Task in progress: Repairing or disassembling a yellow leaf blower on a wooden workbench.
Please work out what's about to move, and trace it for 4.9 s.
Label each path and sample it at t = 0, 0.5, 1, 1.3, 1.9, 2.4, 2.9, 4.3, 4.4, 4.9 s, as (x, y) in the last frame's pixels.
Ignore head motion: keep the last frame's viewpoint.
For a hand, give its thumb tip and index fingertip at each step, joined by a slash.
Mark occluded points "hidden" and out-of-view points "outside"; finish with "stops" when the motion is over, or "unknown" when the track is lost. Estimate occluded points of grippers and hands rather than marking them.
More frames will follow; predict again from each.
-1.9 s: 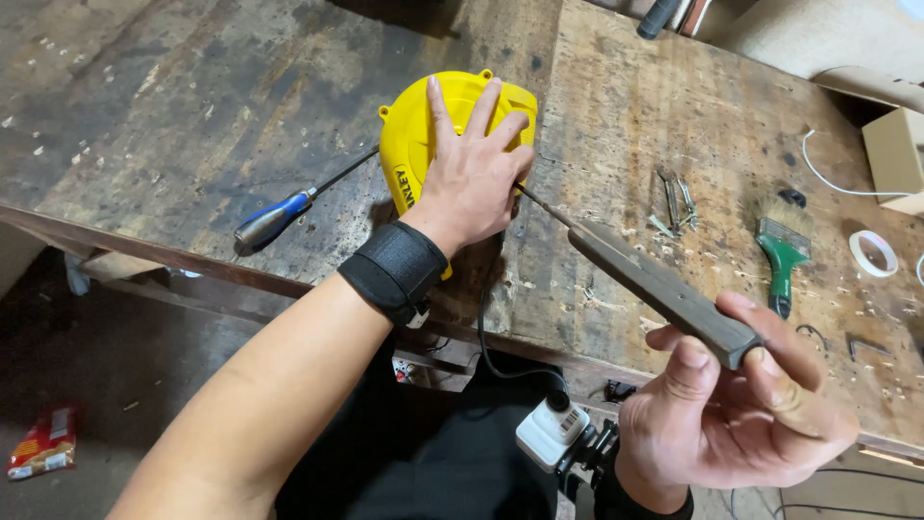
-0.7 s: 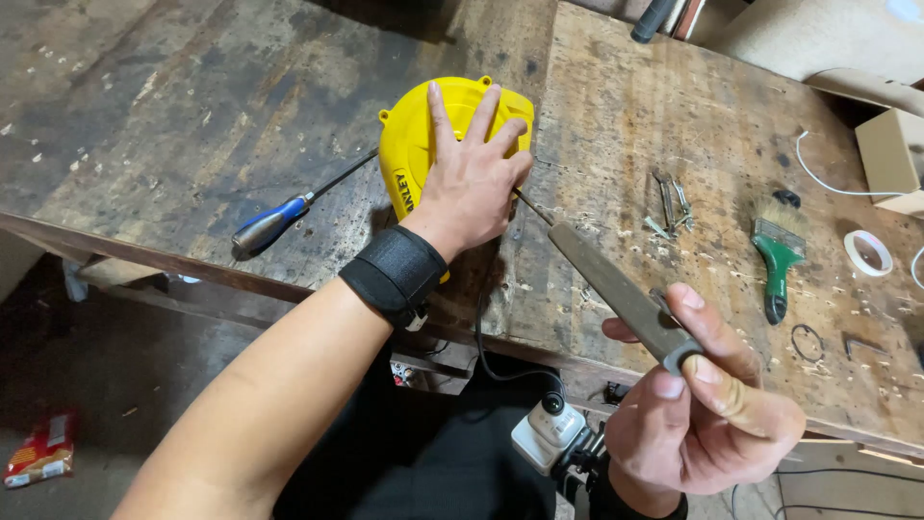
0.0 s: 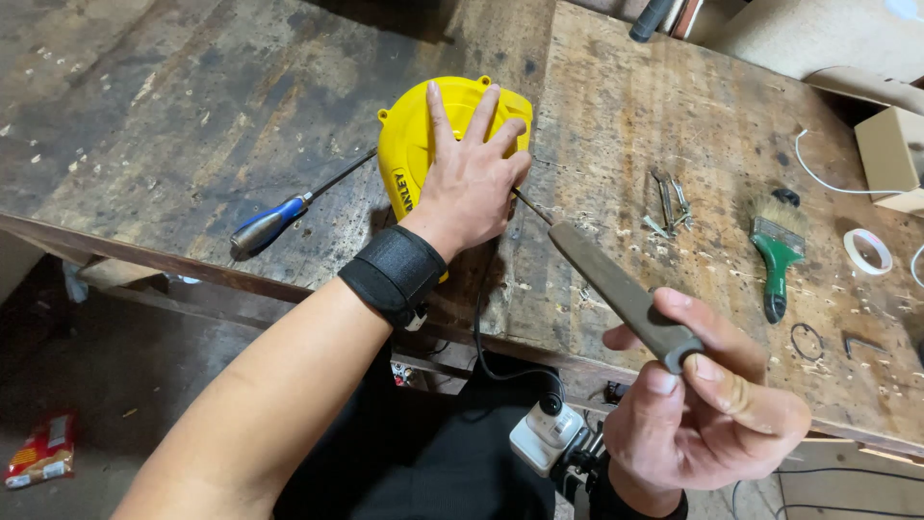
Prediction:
right hand: (662, 366)/(715, 364) (681, 365)/(719, 356) (670, 357)/(713, 353) (632, 345)/(690, 366) (643, 349)/(687, 365) (676, 353)/(713, 360) (672, 349)/(708, 350) (674, 338)/(706, 353) (670, 333)/(702, 363) (679, 336)/(703, 341)

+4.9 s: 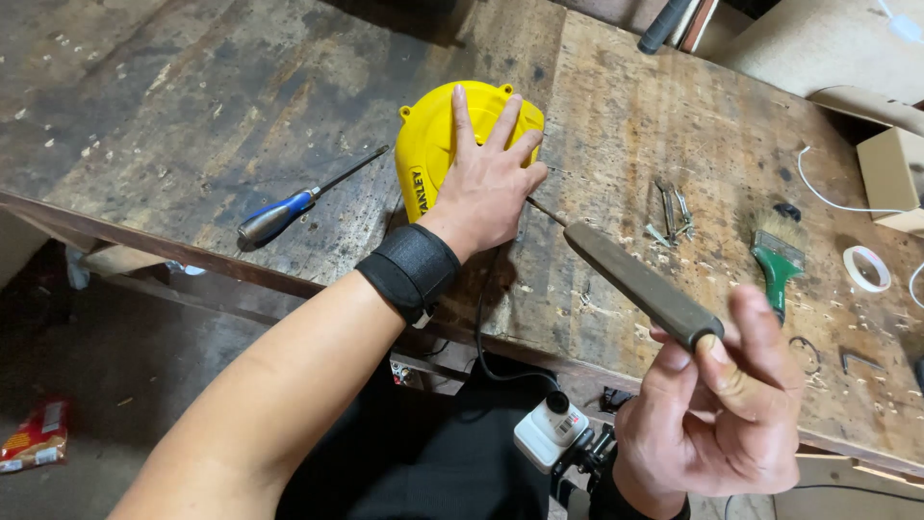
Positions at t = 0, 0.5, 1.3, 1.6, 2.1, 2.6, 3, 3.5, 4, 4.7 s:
right hand: (689, 338)/(713, 344) (695, 335)/(726, 357) (689, 348)/(717, 359) (667, 338)/(710, 370) (682, 342)/(712, 359) (673, 332)/(722, 371) (688, 335)/(726, 348) (681, 331)/(720, 360) (692, 341)/(725, 339) (698, 339)/(723, 351)

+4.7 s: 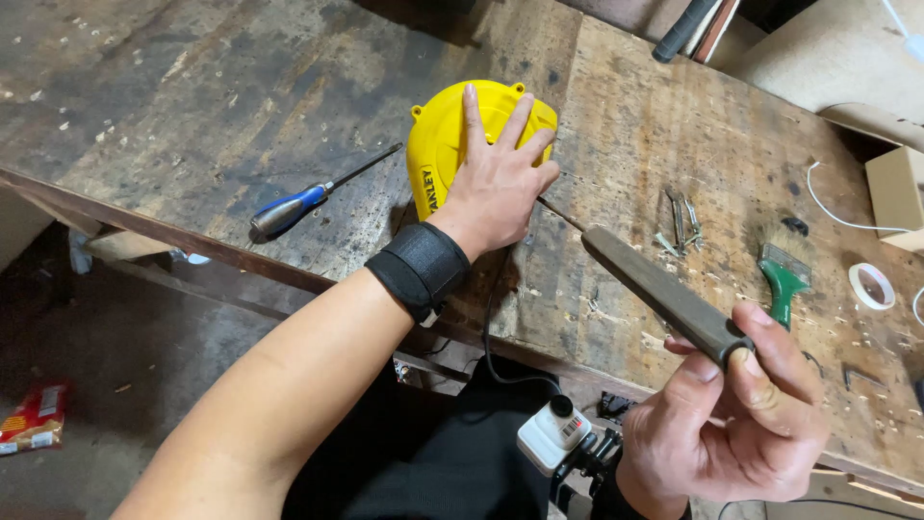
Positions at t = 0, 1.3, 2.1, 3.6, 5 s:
long screwdriver with grey-brown handle: (650, 285) (666, 274) (645, 279) stops
right hand: (714, 351)/(737, 364) (733, 334)/(759, 348) (707, 348)/(742, 353) (708, 343)/(739, 353) (698, 341)/(745, 358)

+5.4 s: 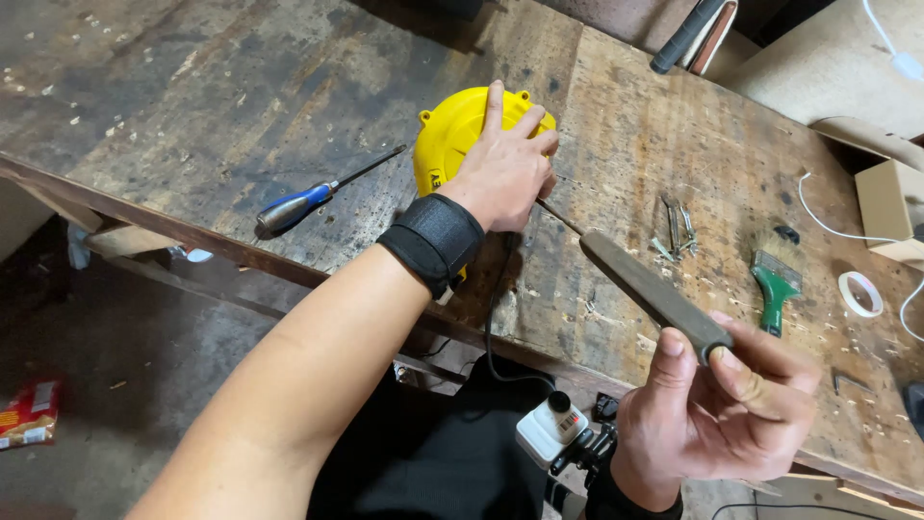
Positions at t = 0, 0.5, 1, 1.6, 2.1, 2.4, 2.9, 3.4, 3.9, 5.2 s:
long screwdriver with grey-brown handle: (640, 283) (637, 275) (646, 276) (639, 277) (630, 280) (642, 283) (644, 274) (646, 279) (655, 276) (862, 363)
left hand: (518, 203)/(533, 197) (514, 202)/(532, 195) (511, 205)/(531, 196) (510, 200)/(531, 194) (508, 203)/(532, 194) (506, 200)/(531, 194) (507, 199)/(529, 195) (524, 201)/(535, 199) (527, 197)/(536, 196) (567, 278)/(570, 279)
right hand: (680, 330)/(717, 369) (672, 331)/(724, 346) (679, 328)/(731, 354) (680, 334)/(728, 349) (660, 340)/(712, 353) (671, 321)/(735, 365) (699, 340)/(743, 340) (692, 328)/(735, 352) (713, 323)/(750, 353) outside

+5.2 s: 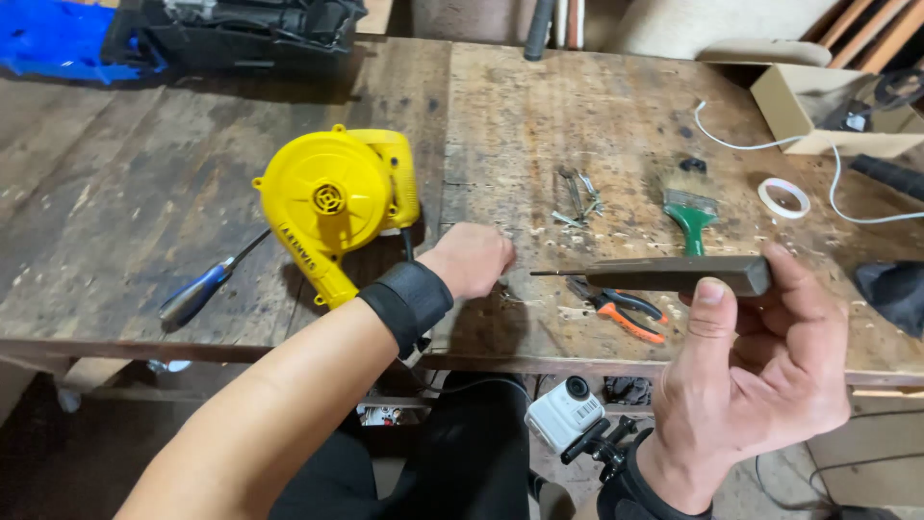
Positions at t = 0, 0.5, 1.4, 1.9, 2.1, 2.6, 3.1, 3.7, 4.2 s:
yellow Stanley leaf blower: (335, 199) (335, 199) (335, 199) (335, 199) (335, 199) (340, 196) (351, 196) stops
long screwdriver with grey-brown handle: (655, 273) (704, 263) (677, 272) (557, 280) (532, 289) (524, 278) (533, 272) stops
left hand: (487, 269)/(492, 269) (524, 266)/(518, 271) (466, 215)/(459, 202) (273, 176)/(268, 169) (239, 178)/(245, 165) (247, 175)/(253, 169) (260, 171)/(266, 170) (260, 175)/(266, 171) (268, 169)/(273, 162)
right hand: (712, 270)/(777, 251) (764, 261)/(824, 246) (751, 281)/(818, 259) (617, 299)/(661, 274) (586, 304)/(633, 279) (574, 294)/(611, 272) (582, 282)/(621, 253) (592, 277)/(630, 250) (588, 278)/(628, 250)

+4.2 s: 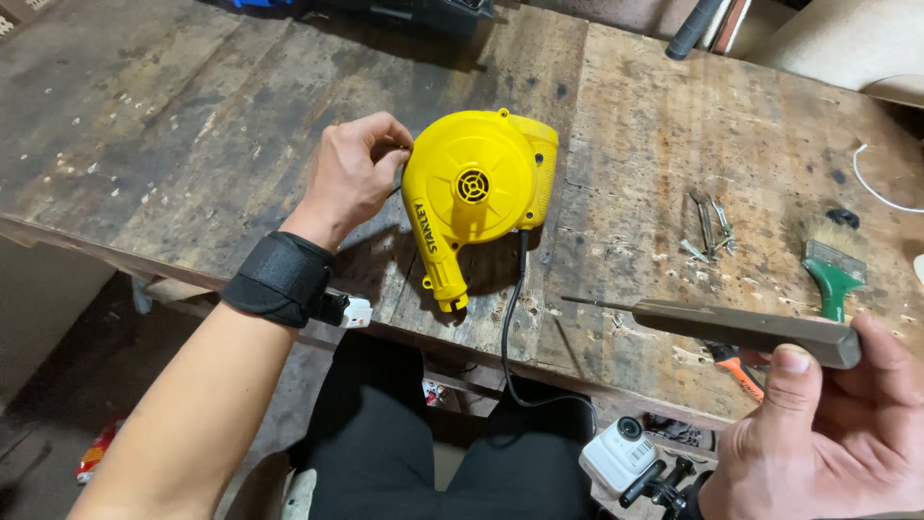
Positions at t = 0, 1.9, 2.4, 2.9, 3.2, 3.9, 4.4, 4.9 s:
yellow Stanley leaf blower: (475, 188) (468, 208) (477, 205) (482, 203) (486, 200) (488, 192) (489, 197) (487, 200)
long screwdriver with grey-brown handle: (716, 322) hidden hidden (555, 306) (570, 311) (526, 308) (510, 312) (520, 318)
left hand: (401, 148)/(407, 142) (402, 227)/(402, 214) (410, 228)/(408, 218) (414, 229)/(413, 216) (417, 226)/(416, 213) (416, 223)/(417, 206) (415, 227)/(417, 207) (419, 226)/(413, 214)

